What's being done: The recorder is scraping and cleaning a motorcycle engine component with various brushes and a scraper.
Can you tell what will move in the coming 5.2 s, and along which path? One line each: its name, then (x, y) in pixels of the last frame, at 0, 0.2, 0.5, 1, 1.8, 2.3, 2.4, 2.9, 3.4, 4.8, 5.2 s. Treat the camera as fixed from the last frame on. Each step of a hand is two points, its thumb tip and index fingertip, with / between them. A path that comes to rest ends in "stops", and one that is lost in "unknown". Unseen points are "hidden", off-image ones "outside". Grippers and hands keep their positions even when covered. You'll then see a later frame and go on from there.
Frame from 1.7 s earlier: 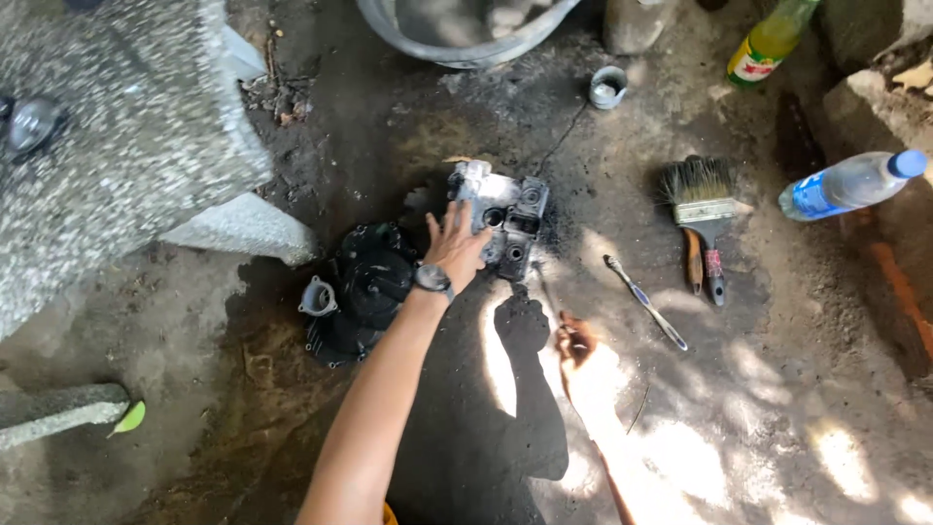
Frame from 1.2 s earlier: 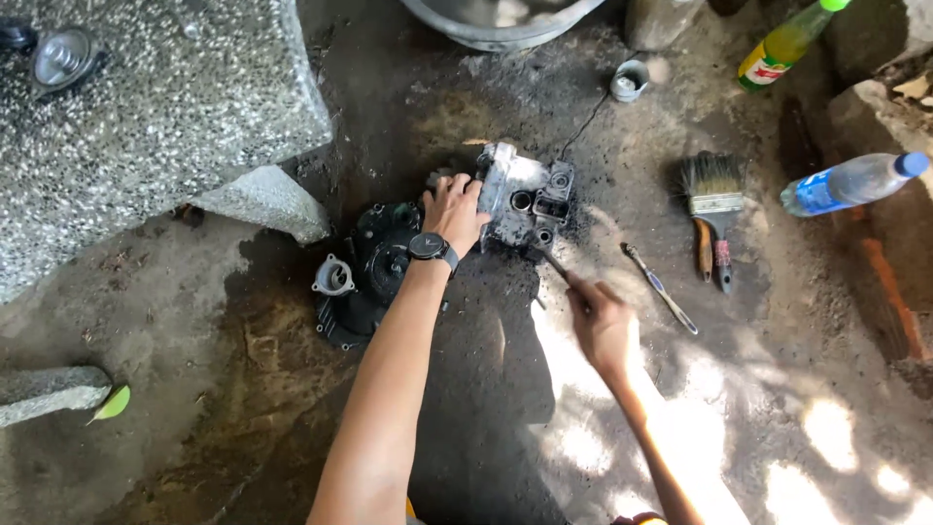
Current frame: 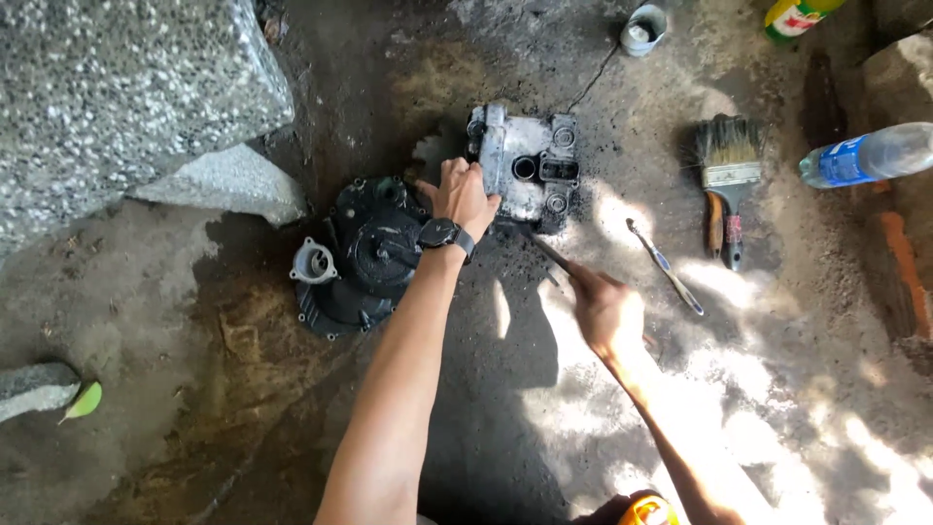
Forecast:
silver metal cylinder head cover: (522, 169) (525, 170) (524, 176) (520, 166) (474, 166) (461, 156) (467, 146) (529, 178) stops
long dark-handled wire brush: (574, 271) (562, 277) (554, 276) (557, 280) (527, 258) (508, 243) (503, 240) (569, 272) (580, 252) (578, 235) (580, 226)
left hand: (493, 198)/(474, 178) (494, 199)/(476, 182) (498, 201)/(480, 178) (508, 204)/(475, 186) (473, 207)/(437, 211) (485, 191)/(453, 178) (491, 190)/(458, 177) (522, 235)/(497, 189) (515, 246)/(533, 192) (512, 247)/(531, 200) (513, 246)/(531, 199)
right hand: (569, 275)/(565, 261) (556, 273)/(550, 262) (559, 273)/(555, 264) (557, 301)/(564, 283) (618, 285)/(596, 284) (576, 300)/(571, 295) (575, 296)/(571, 291) (564, 293)/(569, 276) (578, 265)/(585, 247) (573, 251)/(577, 238) (571, 247)/(573, 237)

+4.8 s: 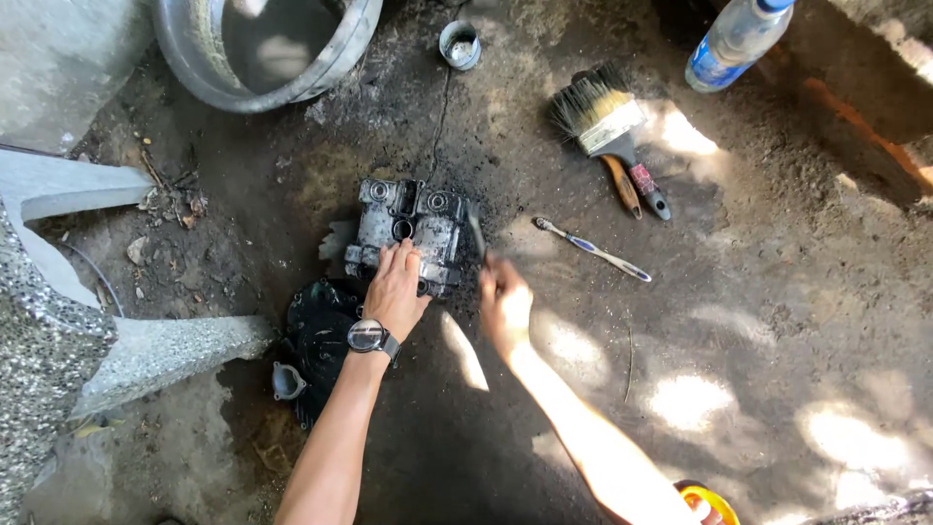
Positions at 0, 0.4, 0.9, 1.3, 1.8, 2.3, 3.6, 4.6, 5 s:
long dark-handled wire brush: (483, 254) (480, 244) (487, 250) (478, 229) (478, 232) (483, 248) (491, 236) (463, 242) (469, 235)
left hand: (427, 297)/(416, 250) (427, 294)/(416, 249) (429, 290)/(417, 248) (437, 283)/(420, 247) (429, 277)/(419, 251) (422, 272)/(418, 251) (419, 271)/(415, 252) (421, 265)/(417, 245) (417, 272)/(413, 246)
right hand: (484, 271)/(486, 255) (480, 269)/(481, 256) (492, 261)/(490, 239) (485, 249)/(481, 234) (486, 249)/(481, 228) (486, 255)/(481, 235) (494, 248)/(490, 233) (476, 262)/(469, 243) (480, 248)/(470, 230)

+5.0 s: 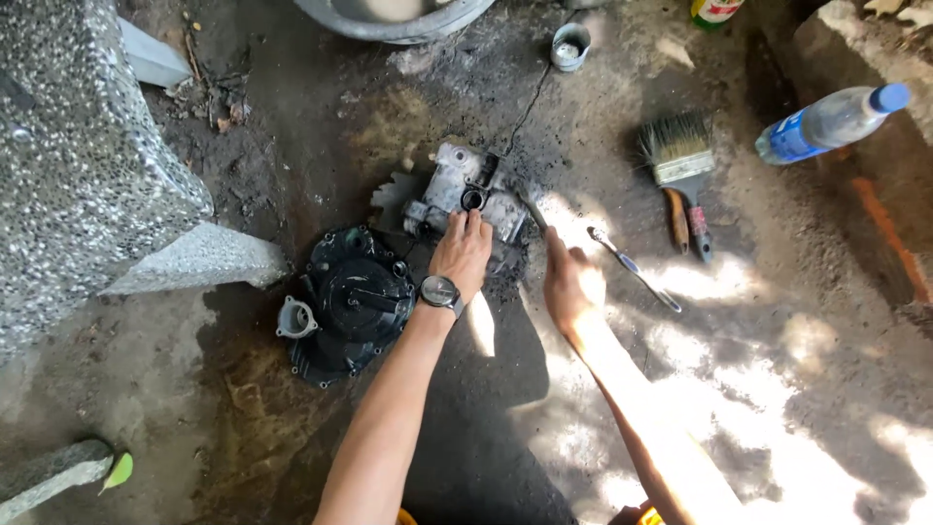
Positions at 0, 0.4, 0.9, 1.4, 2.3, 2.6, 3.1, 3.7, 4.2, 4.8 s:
long dark-handled wire brush: (547, 232) (549, 244) (546, 247) (542, 243) (555, 237) (541, 251) (545, 254) (558, 265) (571, 273) (546, 270)
left hand: (473, 249)/(479, 224) (472, 245)/(479, 221) (473, 247)/(480, 225) (472, 245)/(479, 226) (478, 257)/(480, 226) (482, 262)/(483, 223) stops
right hand: (553, 247)/(548, 227) (555, 253)/(550, 236) (558, 249)/(553, 236) (563, 243)/(559, 229) (560, 250)/(554, 228) (563, 244)/(552, 226) (553, 271)/(546, 250) (568, 278)/(555, 259) (574, 283)/(567, 264) (542, 282)/(541, 267)

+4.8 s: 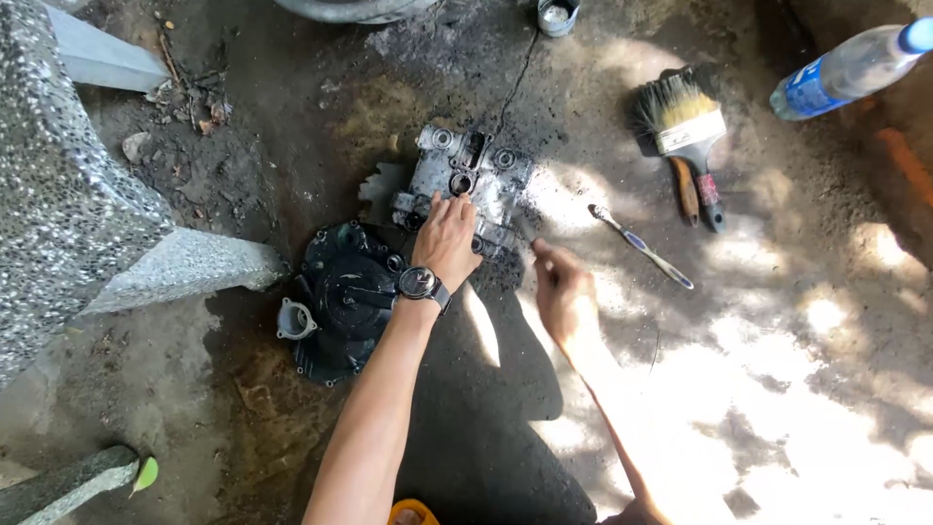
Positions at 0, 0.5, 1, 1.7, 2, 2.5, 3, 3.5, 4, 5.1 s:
long dark-handled wire brush: (541, 255) (530, 249) (536, 251) (540, 269) (544, 222) (540, 225) (527, 243) (532, 262) (572, 258) (522, 271)
right hand: (537, 269)/(535, 252) (539, 269)/(538, 252) (538, 266)/(538, 254) (551, 277)/(550, 264) (547, 227)/(551, 215) (539, 248)/(537, 236) (528, 254)/(532, 238) (523, 233)/(529, 222) (563, 244)/(563, 234) (523, 295)/(530, 276)

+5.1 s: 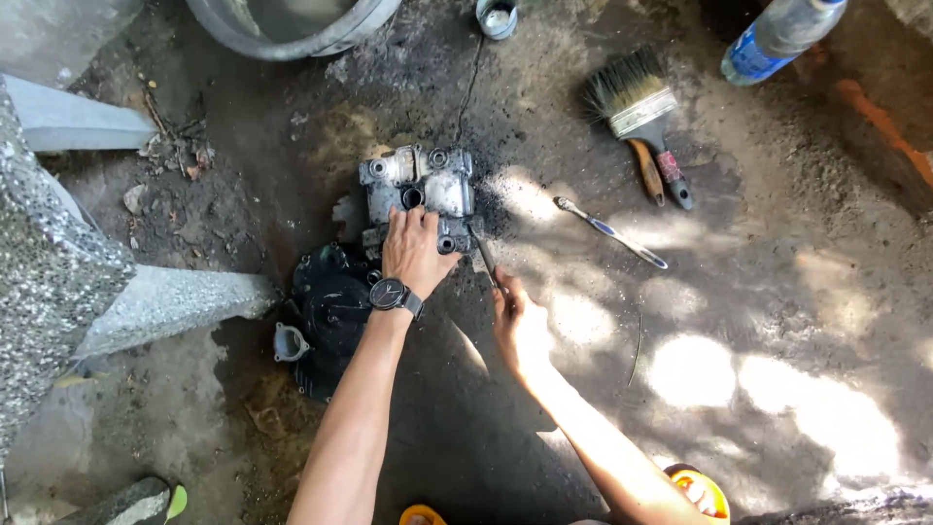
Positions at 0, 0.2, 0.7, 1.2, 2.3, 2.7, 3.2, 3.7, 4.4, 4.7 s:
long dark-handled wire brush: (493, 273) (499, 271) (512, 285) (492, 269) (536, 282) (573, 311) (610, 318) (578, 337) (565, 285) (525, 277)
left hand: (457, 253)/(434, 220) (456, 253)/(434, 220) (454, 250)/(432, 218) (459, 250)/(430, 211) (442, 244)/(424, 208) (408, 240)/(389, 213) (414, 247)/(400, 224) (409, 244)/(394, 220) (429, 243)/(432, 219) (433, 235)/(436, 225)
right hand: (497, 295)/(501, 276) (505, 291)/(502, 273) (507, 294)/(515, 271) (494, 280)/(490, 261) (543, 292)/(534, 292) (575, 325)/(574, 313) (605, 312)/(596, 291) (597, 395)/(573, 356) (521, 272)/(522, 262) (485, 258)/(490, 249)

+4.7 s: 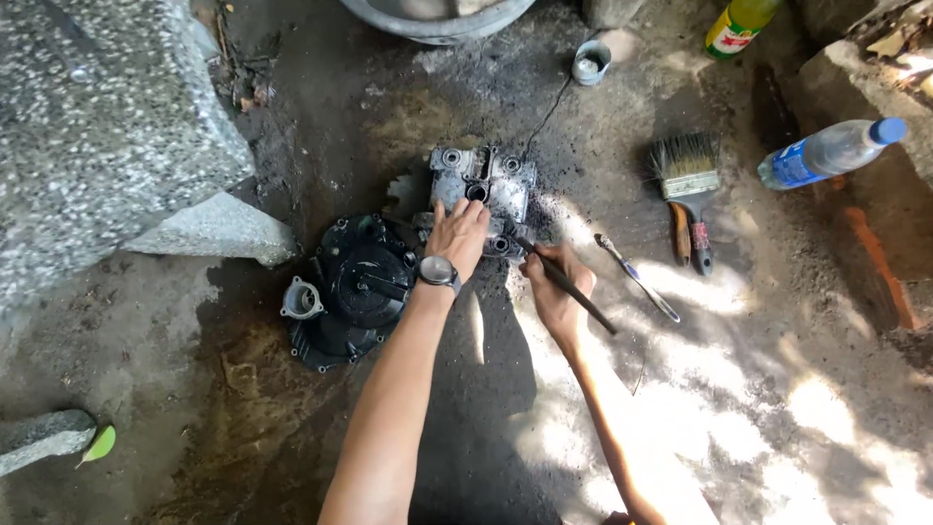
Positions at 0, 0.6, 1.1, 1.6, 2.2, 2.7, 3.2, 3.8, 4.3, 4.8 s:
long dark-handled wire brush: (561, 281) (545, 296) (545, 311) (564, 265) (569, 268) (592, 254) (603, 241) (580, 246) (574, 249) (568, 222)
right hand: (533, 255)/(536, 250) (526, 257)/(529, 261) (524, 262)/(529, 262) (543, 234)/(544, 238) (544, 241)/(547, 243) (554, 231)/(553, 224) (566, 222)/(564, 217) (555, 224)/(547, 222) (547, 229)/(543, 223) (544, 215)/(538, 205)

